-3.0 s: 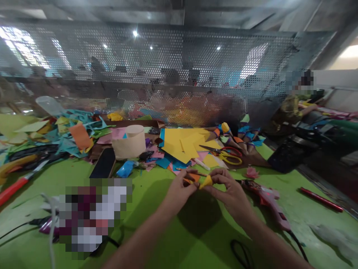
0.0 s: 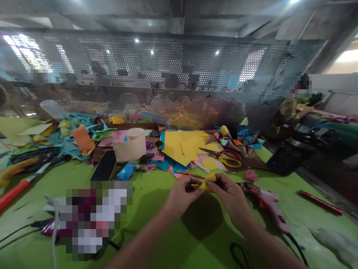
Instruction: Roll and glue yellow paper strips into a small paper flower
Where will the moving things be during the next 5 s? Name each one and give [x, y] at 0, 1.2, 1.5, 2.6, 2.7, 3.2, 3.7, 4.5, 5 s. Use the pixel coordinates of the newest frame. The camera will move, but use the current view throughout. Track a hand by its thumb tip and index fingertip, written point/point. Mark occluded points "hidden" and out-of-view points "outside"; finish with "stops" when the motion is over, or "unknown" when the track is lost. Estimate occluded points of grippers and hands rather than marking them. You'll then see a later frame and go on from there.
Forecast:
small folded yellow paper flower: [206, 183] [203, 188] [202, 191] [203, 191] [207, 192] [201, 188] [202, 193] [198, 193] [202, 189]
left hand: [205, 192]/[202, 185] [196, 191]/[203, 184] [193, 187]/[200, 184] [205, 195]/[204, 195] [203, 195]/[202, 192] [203, 191]/[196, 188] [206, 199]/[200, 195] [200, 197]/[195, 195] [197, 190]/[197, 195]
right hand: [207, 181]/[207, 180] [206, 193]/[201, 187] [204, 201]/[196, 180] [205, 184]/[205, 187] [207, 181]/[205, 186] [201, 192]/[198, 182] [204, 188]/[204, 187] [206, 194]/[199, 194] [206, 194]/[202, 189]

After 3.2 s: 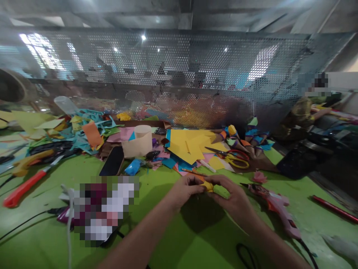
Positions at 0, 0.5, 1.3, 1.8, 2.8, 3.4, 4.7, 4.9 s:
small folded yellow paper flower: [208, 186] [208, 192] [204, 192] [207, 188] [214, 183] [210, 184] [199, 186] [196, 184]
left hand: [209, 189]/[202, 186] [212, 198]/[206, 193] [205, 196]/[200, 193] [203, 188]/[203, 193] [203, 182]/[202, 190] [192, 185]/[196, 188] [191, 178]/[196, 177] [190, 175]/[193, 176]
right hand: [208, 191]/[204, 180] [211, 186]/[210, 185] [212, 193]/[205, 193] [212, 193]/[208, 188] [211, 188]/[208, 174] [214, 190]/[208, 175] [214, 186]/[212, 174] [210, 182]/[207, 169]

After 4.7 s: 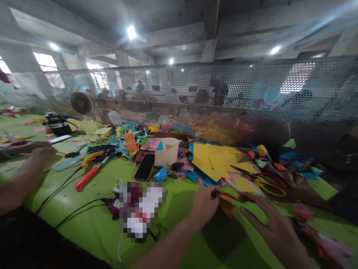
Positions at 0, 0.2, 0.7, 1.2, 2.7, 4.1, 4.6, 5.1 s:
small folded yellow paper flower: [226, 205] [223, 202] [229, 204] [226, 203] [240, 165] [244, 166] stops
beige paper piece: [166, 156] [166, 156] [166, 156] [166, 156] [166, 156] [164, 151] [156, 140] [150, 143]
left hand: [216, 196]/[222, 195] [215, 192]/[218, 194] [219, 201]/[221, 199] [218, 201]/[220, 201] [217, 195]/[220, 195] [221, 204]/[228, 203] unknown
right hand: [243, 208]/[240, 195] [239, 202]/[236, 189] [209, 178]/[208, 167] [210, 176]/[211, 170] [235, 166]/[233, 161] [170, 154]/[169, 141] [164, 135]/[165, 131] [175, 150]/[176, 148]

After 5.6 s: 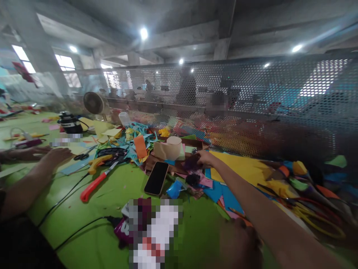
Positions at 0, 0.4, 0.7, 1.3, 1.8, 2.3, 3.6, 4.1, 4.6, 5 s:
brown paper piece: hidden [200, 147] [223, 161] [237, 201] [243, 200] [249, 208] [267, 226] [270, 227] [255, 230] [247, 228]
left hand: [254, 237]/[264, 244] [253, 238]/[261, 242] [231, 194]/[234, 200] [233, 202]/[232, 199] [232, 198]/[228, 190] [245, 209]/[235, 196] [263, 224]/[253, 218] [265, 226]/[252, 225] [250, 218]/[242, 216] [248, 215]/[237, 211]
right hand: [193, 159]/[193, 156] [201, 148]/[201, 146] [226, 162]/[223, 160] [255, 201]/[251, 196] [262, 203]/[258, 199] [277, 207]/[266, 193] [274, 221]/[261, 213] [288, 214]/[282, 224] [288, 221]/[275, 219] [273, 249]/[257, 217]

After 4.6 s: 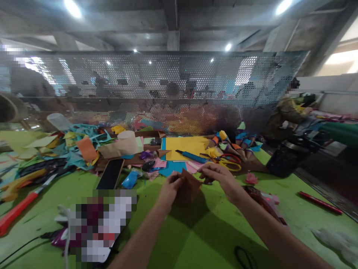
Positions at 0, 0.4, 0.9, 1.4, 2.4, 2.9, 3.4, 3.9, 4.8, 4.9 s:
brown paper piece: [190, 185] [184, 186] [187, 187] [186, 175] [186, 176] [185, 174] [175, 179] [183, 178] [182, 183] [181, 184]
yellow-handled scissors: [225, 161] [225, 161] [225, 161] [224, 162] [200, 177] [207, 176] [217, 196] [210, 193] stops
left hand: [186, 178]/[183, 180] [184, 177]/[180, 178] [186, 177]/[182, 179] [180, 176]/[179, 176] [182, 175]/[179, 177] [180, 174]/[179, 176] [173, 169]/[173, 172] [180, 173]/[179, 175] stops
right hand: [202, 170]/[199, 172] [197, 191]/[190, 176] [195, 184]/[186, 179] [223, 160]/[223, 155] [191, 179]/[197, 167] [199, 176]/[201, 167] [213, 199]/[211, 185] [203, 196]/[204, 189] [204, 196]/[202, 191] [204, 196]/[203, 192]

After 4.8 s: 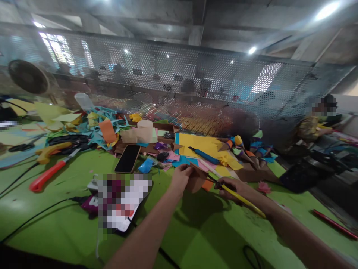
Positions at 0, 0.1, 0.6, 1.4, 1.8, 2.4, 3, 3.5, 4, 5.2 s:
yellow-handled scissors: [229, 190] [229, 190] [227, 192] [226, 191] [226, 192] [225, 192] [225, 192] [223, 189] [222, 180] [233, 162]
left hand: [196, 168]/[194, 170] [196, 168]/[194, 170] [195, 169]/[194, 170] [195, 169]/[193, 171] [195, 169]/[194, 171] [196, 170]/[194, 173] [195, 172]/[195, 174] [196, 175]/[196, 177] [195, 174]/[196, 173] [199, 170]/[195, 169]
right hand: [218, 194]/[215, 189] [218, 194]/[215, 190] [216, 195]/[215, 191] [215, 195]/[212, 189] [217, 198]/[212, 185] [213, 193]/[211, 188] [213, 194]/[211, 191] [213, 190]/[210, 186] [213, 183]/[208, 178] [217, 172]/[211, 162]

